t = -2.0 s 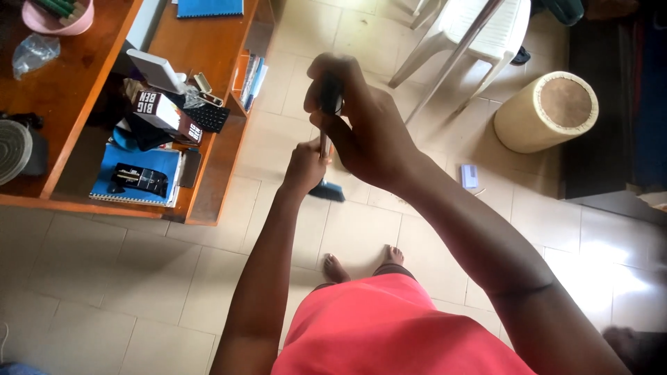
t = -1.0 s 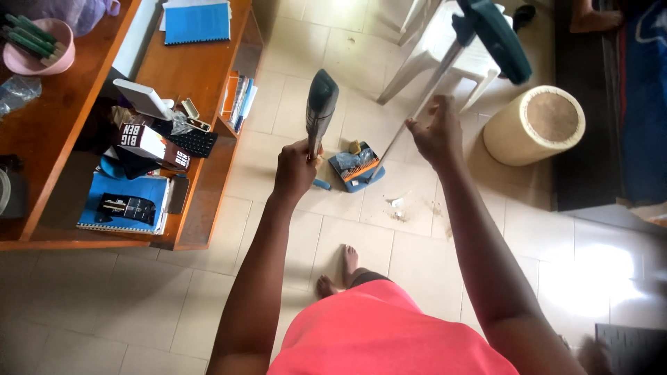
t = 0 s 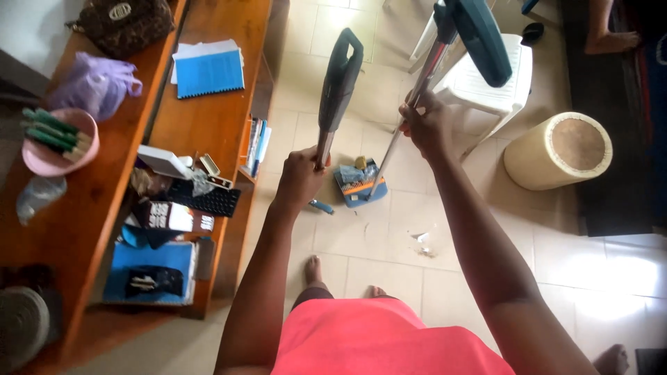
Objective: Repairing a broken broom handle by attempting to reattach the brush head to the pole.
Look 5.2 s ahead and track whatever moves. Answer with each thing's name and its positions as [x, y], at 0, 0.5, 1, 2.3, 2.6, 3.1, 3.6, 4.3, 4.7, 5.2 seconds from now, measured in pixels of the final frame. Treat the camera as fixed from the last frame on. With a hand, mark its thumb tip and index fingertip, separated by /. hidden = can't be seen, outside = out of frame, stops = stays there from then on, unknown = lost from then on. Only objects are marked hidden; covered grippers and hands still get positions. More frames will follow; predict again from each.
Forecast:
broom with metal pole and teal head: [322, 154] [296, 142] [297, 135] [461, 304] [466, 293] [467, 265] [495, 295] [470, 218] [459, 250] [456, 222]
long-handled teal dustpan: [362, 184] [296, 117] [273, 110] [298, 118] stops
left hand: [325, 165]/[325, 163] [299, 150]/[299, 146] [302, 145]/[300, 139] [430, 301]/[432, 299] [429, 279]/[428, 279] [429, 238]/[428, 244] [458, 296]/[459, 292] [439, 223]/[441, 219] [429, 262]/[430, 261] [428, 226]/[430, 227]
right hand: [403, 106]/[407, 101] [347, 68]/[352, 64] [333, 67]/[340, 47] [550, 297]/[630, 289] [574, 325]/[639, 332] [585, 349]/[661, 353] [594, 271]/outside [585, 219]/[655, 226] [540, 212]/[595, 222] [532, 223]/[576, 239]

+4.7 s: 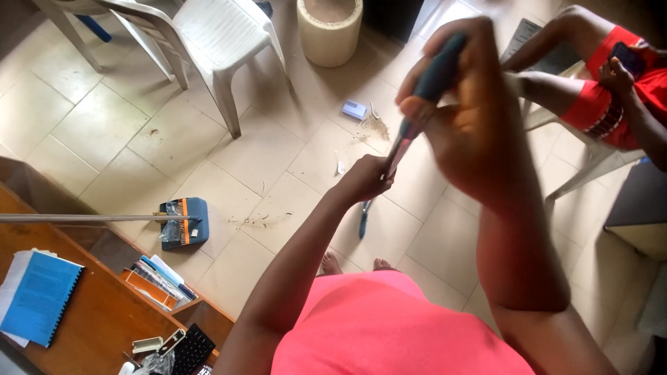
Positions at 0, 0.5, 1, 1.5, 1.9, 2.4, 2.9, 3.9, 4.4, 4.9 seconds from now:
broom with metal pole and teal head: [394, 161] [368, 150] [391, 141] [352, 115] [365, 101] [430, 99] [444, 74] [441, 75] [375, 92] [401, 116]
left hand: [389, 181]/[389, 180] [357, 166]/[359, 164] [391, 162]/[388, 153] [351, 133]/[353, 129] [350, 121]/[357, 117] [424, 128]/[422, 124] [415, 113]/[417, 111] [416, 117]/[418, 117] [354, 117]/[357, 119] [390, 144]/[390, 145]
right hand: [403, 100]/[435, 64] [408, 110]/[440, 83] [420, 71]/[455, 19] [353, 40]/[367, 10] [422, 7]/outside [458, 2]/outside outside outside [434, 24]/[452, 4] [438, 41]/outside

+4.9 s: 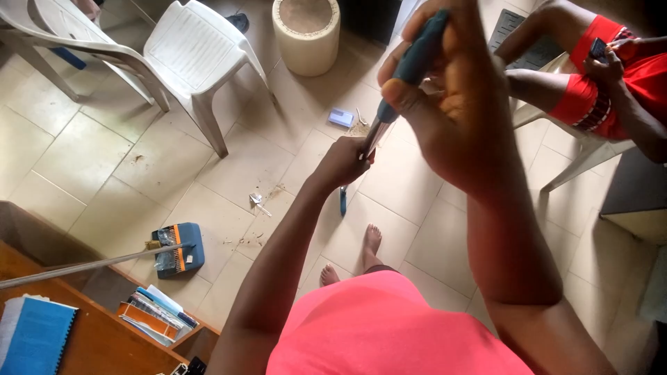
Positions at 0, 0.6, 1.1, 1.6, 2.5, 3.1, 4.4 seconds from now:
broom with metal pole and teal head: [371, 142] [338, 139] [410, 128] [398, 94] [413, 31] [377, 20] outside
left hand: [369, 161]/[369, 162] [323, 154]/[328, 155] [395, 151]/[397, 154] [368, 123]/[371, 125] [425, 61]/[421, 53] [362, 66]/[364, 66] [363, 47]/[364, 47]
right hand: [385, 87]/[417, 42] [387, 84]/[410, 57] [439, 53]/[478, 14] [474, 9]/outside outside outside outside

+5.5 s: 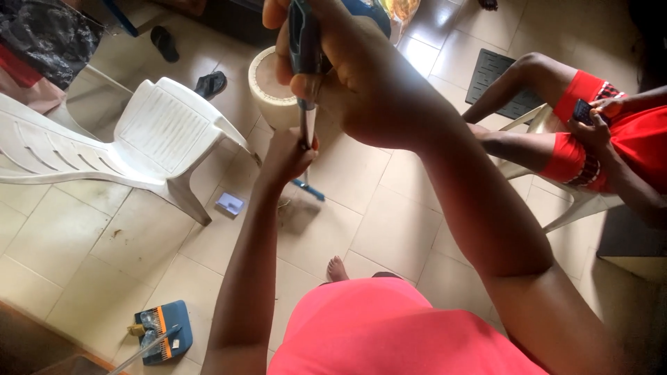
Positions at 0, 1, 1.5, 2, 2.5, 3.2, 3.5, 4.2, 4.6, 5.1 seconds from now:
broom with metal pole and teal head: [308, 133] [331, 167] [363, 201] [332, 210] [294, 230] [275, 217] [249, 219] [275, 204] [281, 175] [297, 147]
left hand: [316, 152]/[314, 149] [325, 178]/[324, 177] [361, 194]/[357, 191] [329, 209]/[328, 206] [291, 223]/[292, 222] [296, 208]/[297, 206] [262, 211]/[265, 209] [308, 188]/[307, 186] [292, 184]/[292, 183] [299, 170]/[299, 169]
right hand: [298, 79]/[283, 33] [351, 116]/[363, 92] [380, 181]/[389, 176] [335, 175]/[347, 159] [316, 221]/[331, 202] [221, 193]/[217, 184] [220, 188]/[226, 183] [205, 200]/[189, 181] [247, 135]/[251, 113] [303, 69]/[305, 39]

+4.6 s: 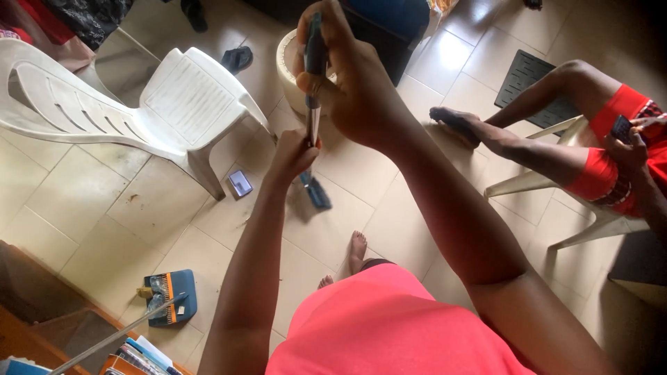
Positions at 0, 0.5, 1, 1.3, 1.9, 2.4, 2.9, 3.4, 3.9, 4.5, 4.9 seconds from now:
broom with metal pole and teal head: [313, 131] [334, 101] [288, 70] [311, 94] [345, 85] [292, 127] [243, 176] [224, 262] [190, 295] outside [207, 372]
left hand: [316, 149]/[317, 149] [326, 134]/[327, 133] [348, 106]/[342, 96] [313, 122]/[315, 118] [350, 124]/[342, 120] [297, 154]/[297, 153] [264, 187]/[261, 186] [264, 259]/[260, 259] [214, 264]/[218, 256] [221, 329]/[221, 331] [235, 349]/[238, 346]
right hand: [298, 71]/[308, 45] [366, 3]/outside [291, 60]/[289, 22] [298, 31]/outside outside [276, 50]/[284, 18] [200, 118]/[210, 79] [107, 233]/[106, 200] [108, 364]/[111, 336] outside outside/[101, 372]

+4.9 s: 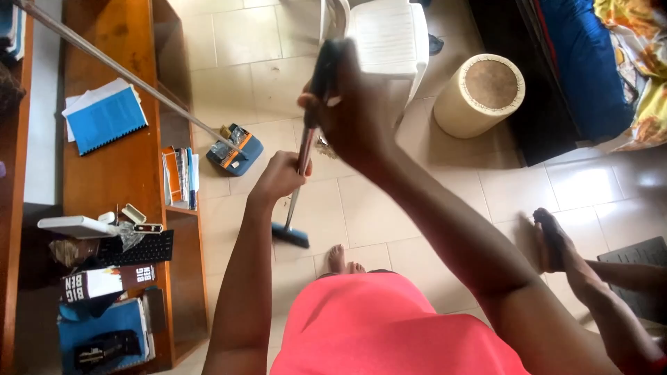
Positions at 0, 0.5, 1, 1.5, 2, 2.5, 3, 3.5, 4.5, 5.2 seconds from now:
broom with metal pole and teal head: [305, 154] [284, 161] [297, 213] [268, 200] [219, 236] [182, 253] [159, 243] [172, 228] [157, 223] [212, 240]
left hand: [302, 176]/[306, 176] [307, 164]/[299, 151] [295, 225]/[300, 225] [290, 198]/[288, 204] [243, 221]/[248, 222] [209, 248]/[218, 247] [225, 215]/[216, 201] [200, 219]/[206, 219] [231, 207]/[229, 201] [243, 234]/[247, 229]
right hand: [302, 92]/[323, 61] [279, 183]/[289, 144] [283, 156]/[296, 109] [239, 219]/[246, 190] [145, 228]/[136, 188] [112, 240]/[106, 213] [105, 298]/[68, 278] [109, 200]/[119, 171] [54, 291]/outside [148, 234]/[130, 208]

